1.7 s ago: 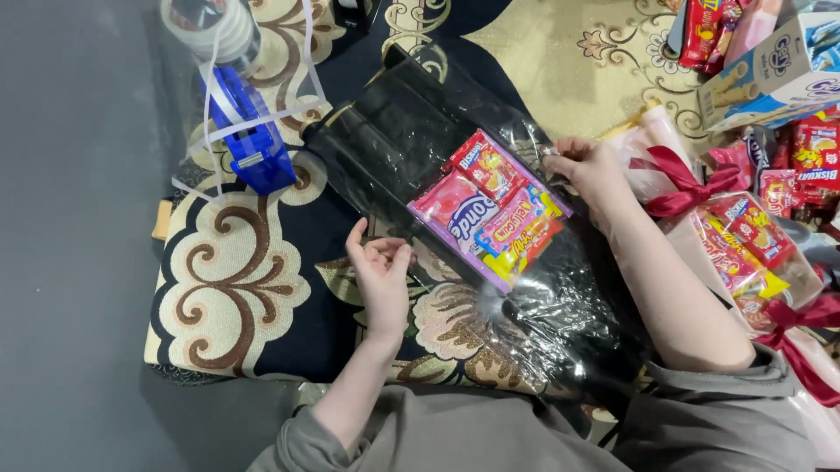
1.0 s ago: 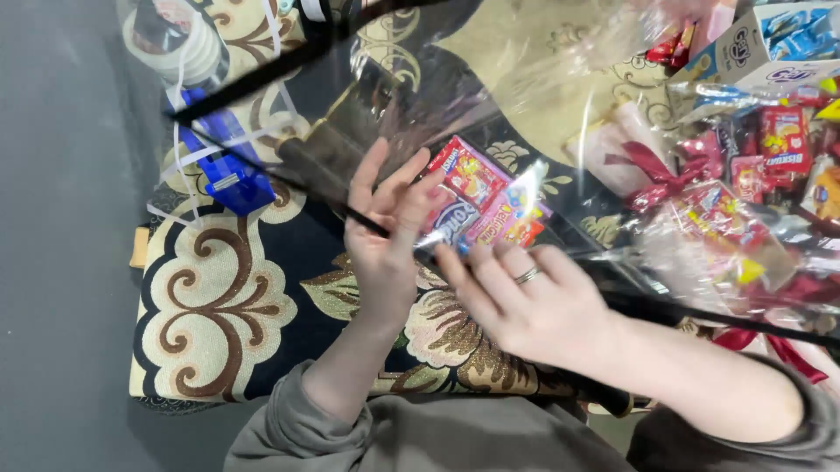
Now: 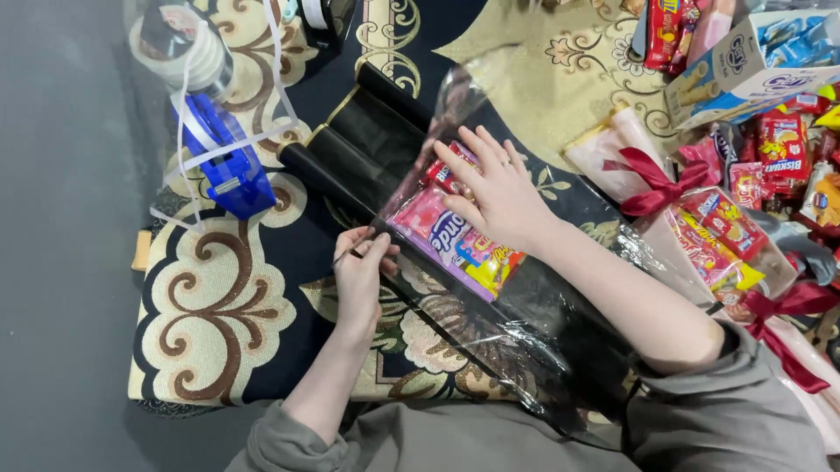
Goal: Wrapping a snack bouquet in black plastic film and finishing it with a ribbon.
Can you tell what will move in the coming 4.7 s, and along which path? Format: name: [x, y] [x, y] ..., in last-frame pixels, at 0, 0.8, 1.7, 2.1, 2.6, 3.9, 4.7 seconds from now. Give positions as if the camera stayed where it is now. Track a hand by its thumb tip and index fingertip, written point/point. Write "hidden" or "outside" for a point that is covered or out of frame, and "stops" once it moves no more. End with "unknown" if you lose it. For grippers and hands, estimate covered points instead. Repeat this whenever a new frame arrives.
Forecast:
clear cellophane sheet with black border: [492, 256] [480, 241] [474, 238] [473, 236] [473, 235] [488, 255] [478, 258]
black wrapping film with attached snack packets: [470, 226] [470, 226] [472, 228] [474, 226] [471, 224] [485, 244] [475, 250]
left hand: [384, 234]/[372, 230] [391, 184]/[345, 142] [467, 280]/[417, 253] [445, 276]/[426, 255] [449, 277]/[428, 252] [427, 277]/[430, 257] [417, 270]/[420, 258]
right hand: [443, 201]/[437, 144] [445, 184]/[439, 137] [514, 155]/[486, 153] [515, 160]/[490, 168] [518, 172]/[496, 178] [527, 213]/[511, 225] [515, 214]/[504, 221]

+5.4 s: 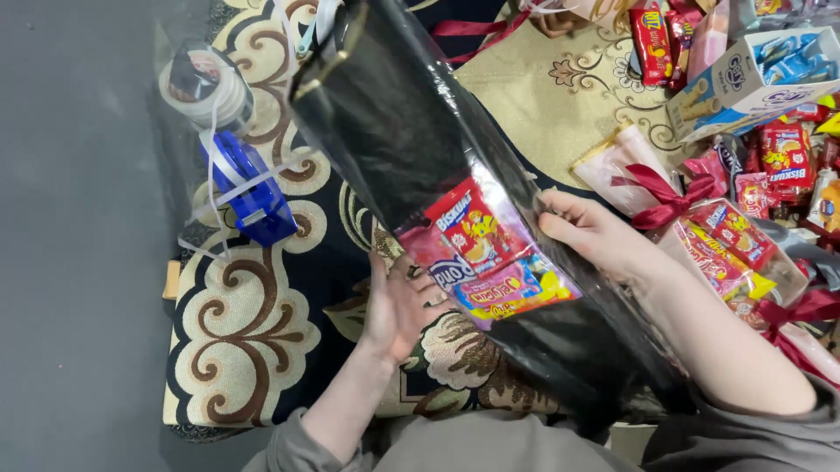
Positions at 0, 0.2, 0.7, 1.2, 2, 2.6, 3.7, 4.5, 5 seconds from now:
clear cellophane sheet with black border: [483, 236] [418, 177] [485, 236] [502, 230] [457, 269] [452, 267] [456, 259] stops
black wrapping film with attached snack packets: [486, 246] [443, 252] [507, 297] [484, 288] [457, 274] [452, 274] [456, 264] stops
left hand: [368, 248]/[424, 247] [358, 234]/[404, 220] [444, 189]/[484, 237] [437, 277]/[438, 239] [431, 343]/[432, 227] [428, 335]/[430, 231] [370, 219]/[368, 188] [449, 327]/[446, 216] [436, 329]/[445, 227]
right hand: [537, 222]/[527, 223] [545, 321]/[542, 278] [555, 341]/[544, 326] [488, 341]/[475, 321] [443, 339]/[463, 299] [463, 345]/[439, 254] [466, 319]/[444, 234] [458, 314]/[441, 227] [471, 218]/[458, 189]

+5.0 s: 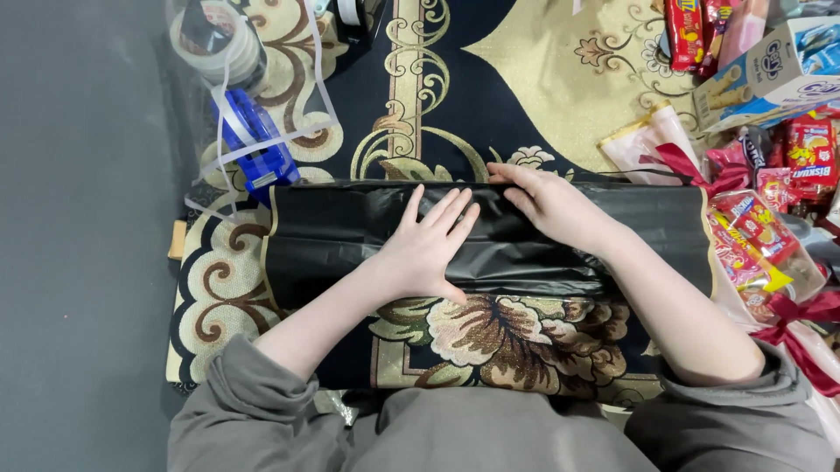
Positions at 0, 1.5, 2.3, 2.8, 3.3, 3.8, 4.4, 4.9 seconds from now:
left hand: [461, 307]/[477, 206] [454, 311]/[477, 220] [456, 304]/[476, 217] [459, 306]/[478, 217] [381, 215]/[362, 193] [264, 210]/[246, 180] [254, 181]/[250, 155] [267, 154]/[263, 155]
right hand: [506, 197]/[494, 168] [496, 204]/[495, 201] [533, 212]/[524, 201] [478, 269]/[491, 192] [477, 272]/[485, 198] stops

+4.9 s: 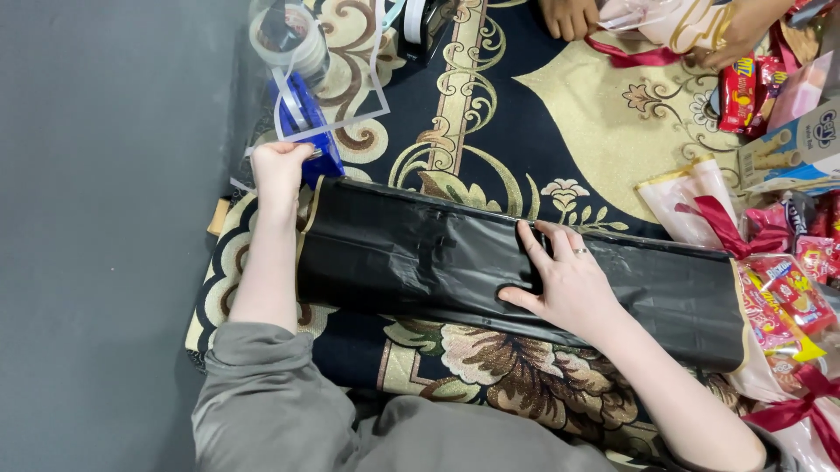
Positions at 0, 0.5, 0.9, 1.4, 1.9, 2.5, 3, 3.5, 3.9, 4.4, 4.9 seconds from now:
piece of clear tape: hidden hidden hidden [306, 170] [294, 187] [513, 224] [509, 222] [523, 215] [523, 223] stops
left hand: [310, 147]/[307, 147] [302, 154]/[299, 159] [310, 175]/[304, 177] [313, 174]/[306, 180] [291, 195]/[287, 197] [503, 226]/[495, 229] [503, 231]/[494, 232] [506, 242]/[502, 225] stops
right hand: [499, 293]/[520, 222] [499, 294]/[519, 223] [500, 294]/[519, 223] [498, 296]/[518, 224] [497, 297]/[518, 225] [498, 299]/[522, 229] [518, 229]/[515, 217] [540, 211]/[538, 212] [534, 228]/[540, 225] [529, 227]/[537, 223] [538, 223]/[541, 212]

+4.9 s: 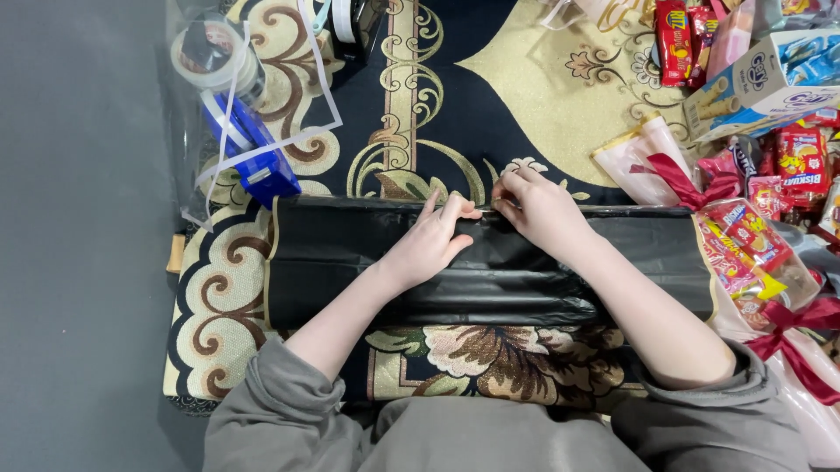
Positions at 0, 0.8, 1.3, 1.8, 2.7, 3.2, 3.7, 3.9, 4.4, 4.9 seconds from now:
blue tape dispenser: [252, 147] [252, 147] [248, 152] [268, 135] [322, 100] [332, 111] [330, 112] [329, 112] [324, 106] [358, 130]
piece of clear tape: hidden hidden hidden hidden hidden hidden [366, 144] [364, 147] [437, 95] [556, 255]
left hand: [467, 238]/[468, 217] [447, 217]/[455, 210] [261, 208]/[249, 174] [284, 179]/[276, 157] [341, 140]/[331, 117] [350, 155]/[339, 132] [347, 154]/[339, 132] [346, 154]/[339, 131] [342, 149]/[332, 126] [462, 307]/[456, 307]
right hand: [499, 209]/[500, 197] [516, 236]/[486, 223] [517, 236]/[485, 225] [512, 235]/[484, 224] [383, 131]/[379, 125] [346, 119]/[350, 119] [374, 151]/[376, 151] [371, 148]/[372, 150] [442, 96]/[446, 93] [584, 256]/[585, 242]

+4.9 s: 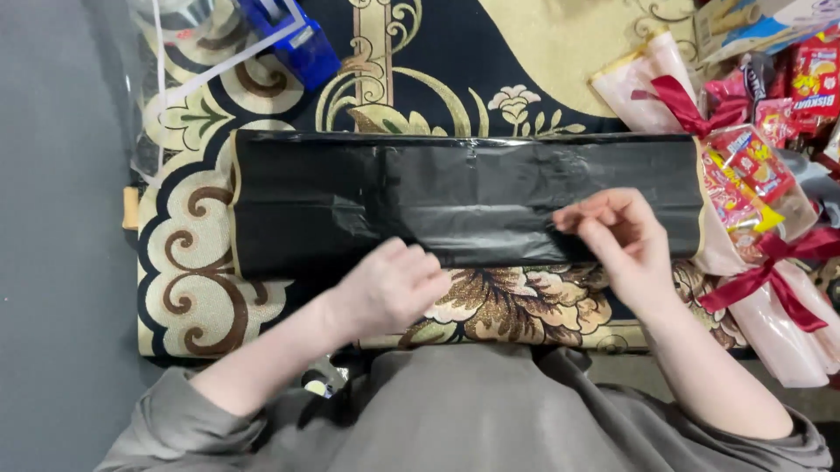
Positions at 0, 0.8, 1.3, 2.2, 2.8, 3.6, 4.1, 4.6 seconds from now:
clear cellophane sheet with black border: [469, 201] [480, 215] stops
black wrapping film with attached snack packets: [469, 201] [480, 213] stops
piece of clear tape: [551, 220] [504, 279] [499, 283] [501, 279] [536, 259] [487, 271] stops
left hand: [445, 287]/[439, 285] [457, 285]/[455, 283] [454, 287]/[452, 286] [451, 276]/[451, 278] [483, 262]/[472, 273] stops
right hand: [582, 221]/[584, 205] [505, 291]/[508, 287] [510, 304]/[505, 298] [511, 278]/[543, 238] [548, 255]/[573, 204] [515, 290]/[496, 269] [512, 285]/[502, 272] [502, 278]/[493, 269]

